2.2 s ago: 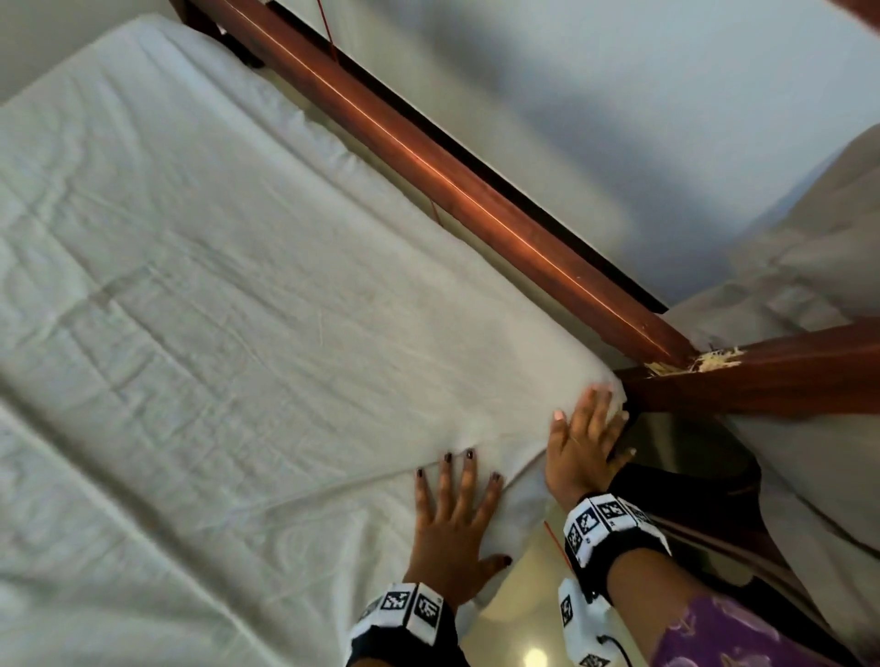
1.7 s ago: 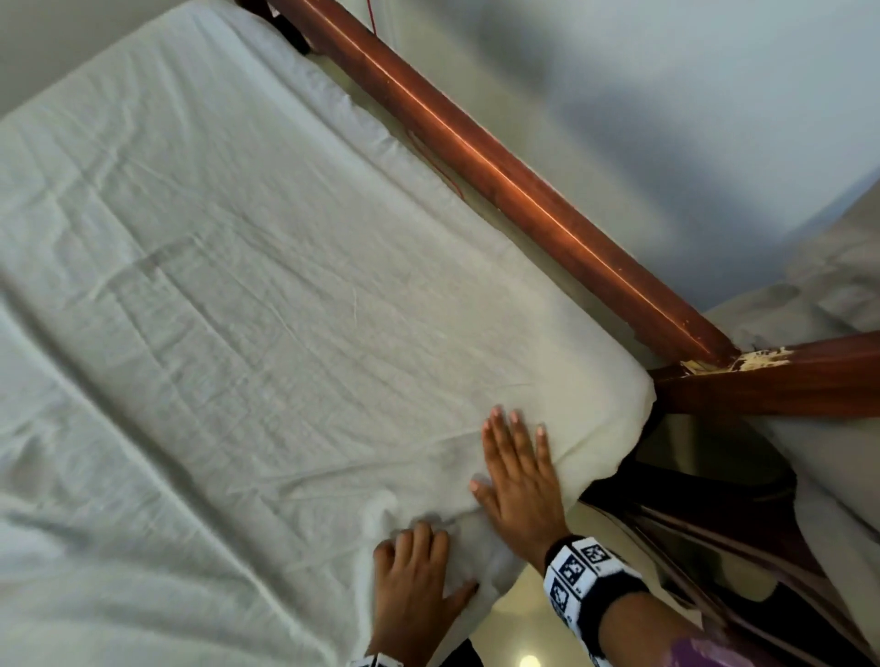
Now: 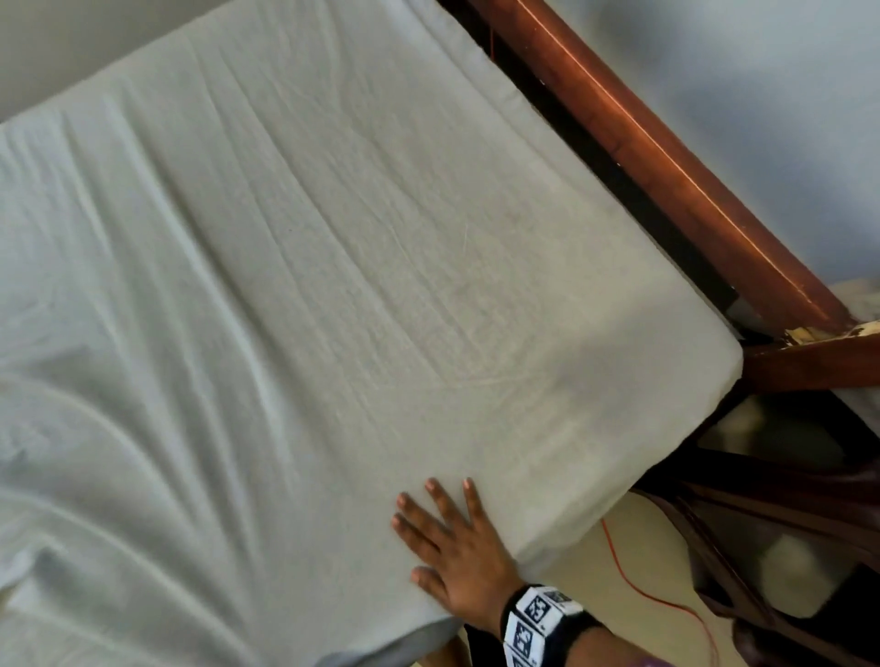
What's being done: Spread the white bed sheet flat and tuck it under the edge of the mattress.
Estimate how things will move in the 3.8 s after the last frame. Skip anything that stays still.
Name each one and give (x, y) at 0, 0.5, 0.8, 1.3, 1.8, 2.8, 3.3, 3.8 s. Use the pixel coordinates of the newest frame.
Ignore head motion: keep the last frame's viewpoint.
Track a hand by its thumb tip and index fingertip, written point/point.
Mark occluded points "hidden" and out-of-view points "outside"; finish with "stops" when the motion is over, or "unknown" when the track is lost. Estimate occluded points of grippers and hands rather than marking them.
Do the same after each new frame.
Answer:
white bed sheet: hidden (266, 345) (255, 362) (262, 320) (253, 294) (279, 227) (306, 209) (311, 201)

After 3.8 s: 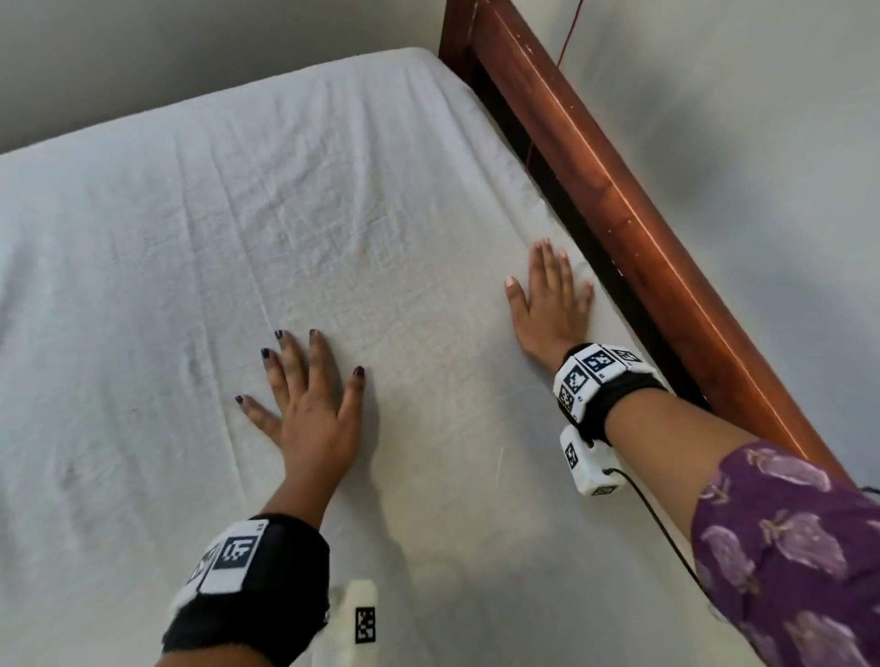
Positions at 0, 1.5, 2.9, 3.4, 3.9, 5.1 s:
white bed sheet: (303, 371) (379, 398) (351, 424) (281, 402) (251, 402) (137, 522)
left hand: (359, 372)/(315, 327) (483, 478)/(429, 408) outside/(523, 632) (330, 461)/(293, 409) (210, 469)/(163, 422) outside/(106, 651)
right hand: (516, 280)/(545, 248) (673, 449)/(706, 440) (575, 589)/(607, 544) (430, 407)/(452, 360) (253, 427)/(266, 360) outside/(206, 586)

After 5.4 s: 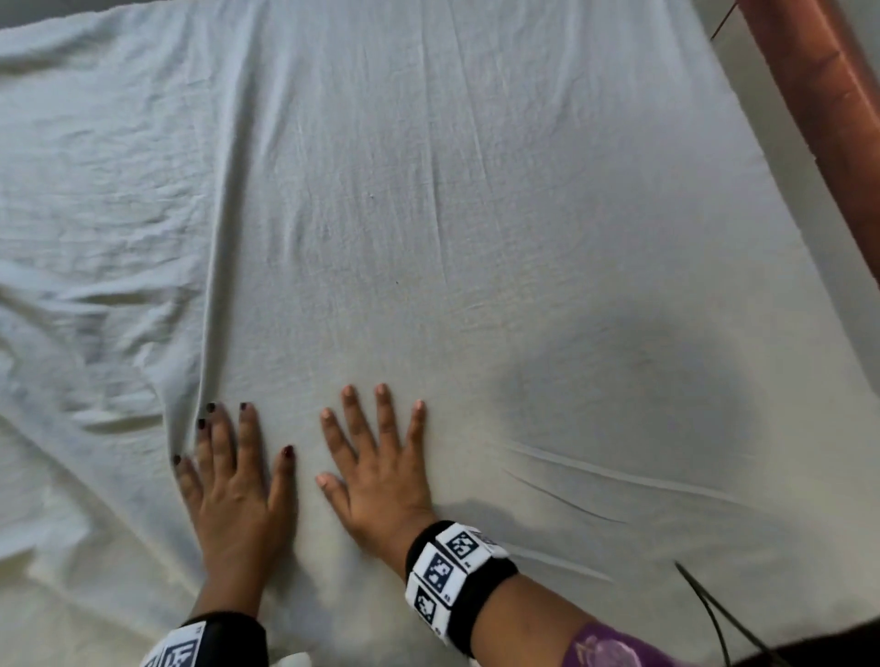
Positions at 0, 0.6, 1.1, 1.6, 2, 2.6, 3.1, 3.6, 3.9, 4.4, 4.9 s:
white bed sheet: (399, 303) (425, 372) (394, 428) (276, 472) (237, 508) (245, 506) (256, 498) (171, 494) (138, 482) (97, 448) (59, 387)
left hand: (287, 455)/(248, 412) (436, 603)/(408, 540) outside/(210, 649) outside outside outside outside outside outside outside outside
right hand: (323, 476)/(331, 412) (449, 596)/(469, 524) outside/(395, 603) outside outside outside outside outside outside outside outside

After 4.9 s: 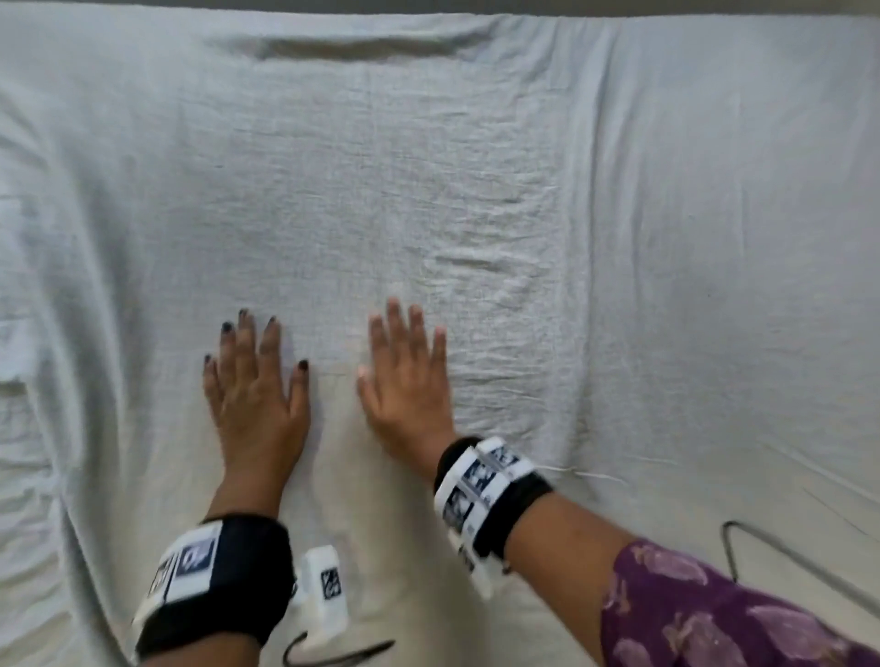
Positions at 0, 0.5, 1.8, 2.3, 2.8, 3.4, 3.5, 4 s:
white bed sheet: (440, 330) (461, 300) (384, 266) (391, 273) (394, 270) (446, 284) (464, 284) (512, 281)
left hand: (299, 367)/(271, 327) (278, 306)/(254, 264) (296, 189)/(268, 141) (267, 183)/(199, 136) (271, 295)/(264, 253) (330, 287)/(319, 238) (316, 279)/(303, 230) (278, 236)/(246, 210)
right hand: (363, 369)/(380, 317) (297, 347)/(299, 297) (395, 143)/(419, 107) (272, 140)/(268, 114) (285, 299)/(299, 252) (401, 338)/(431, 294) (360, 348)/(380, 301) (365, 325)/(385, 277)

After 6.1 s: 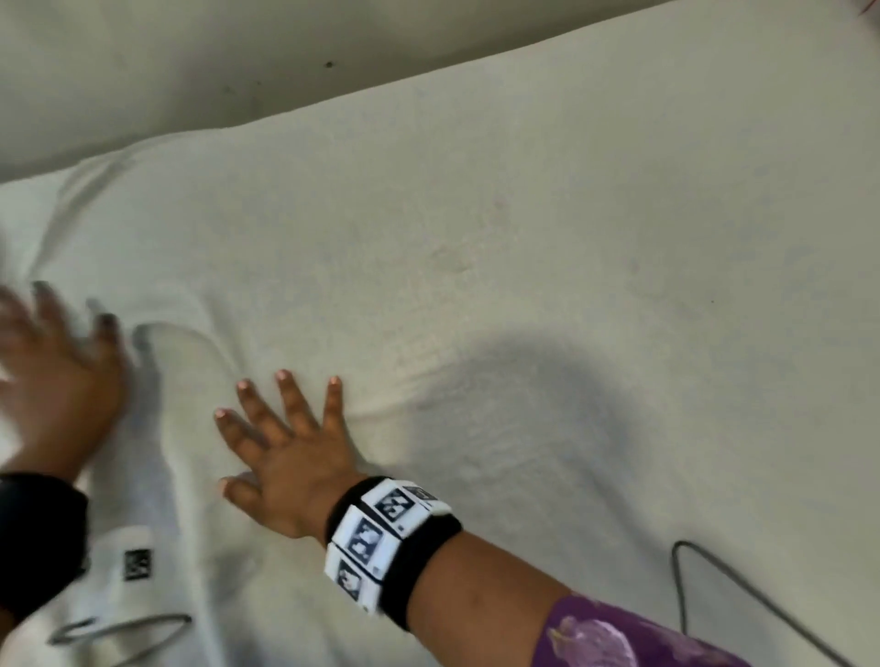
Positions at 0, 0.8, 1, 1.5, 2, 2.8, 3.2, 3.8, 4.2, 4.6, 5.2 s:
white bed sheet: (454, 344) (362, 447) (370, 448) (366, 418) (346, 406) (296, 636) outside outside outside outside outside
left hand: (149, 360)/(111, 339) (166, 583)/(108, 532) (146, 600)/(86, 549) (204, 385)/(176, 333) (129, 418)/(72, 370) outside outside outside outside outside outside
right hand: (239, 478)/(236, 409) outside outside (263, 519)/(278, 443) (178, 572)/(172, 499) outside outside outside outside outside outside

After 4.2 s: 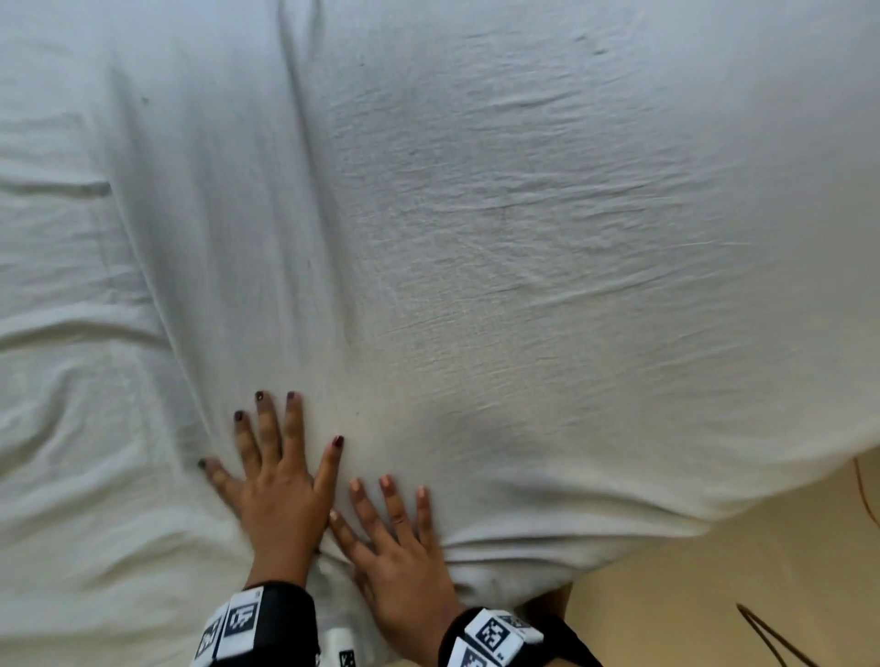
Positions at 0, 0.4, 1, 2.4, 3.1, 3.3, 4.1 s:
white bed sheet: (440, 275) (437, 279) (421, 300) (255, 341) (175, 330) (187, 305) (166, 304)
left hand: (335, 449)/(293, 402) (322, 468)/(274, 423) (311, 548)/(264, 516) (113, 567)/(79, 519) outside outside outside
right hand: (354, 575)/(338, 515) (340, 624)/(330, 546) outside outside/(157, 571) outside outside outside/(17, 408)

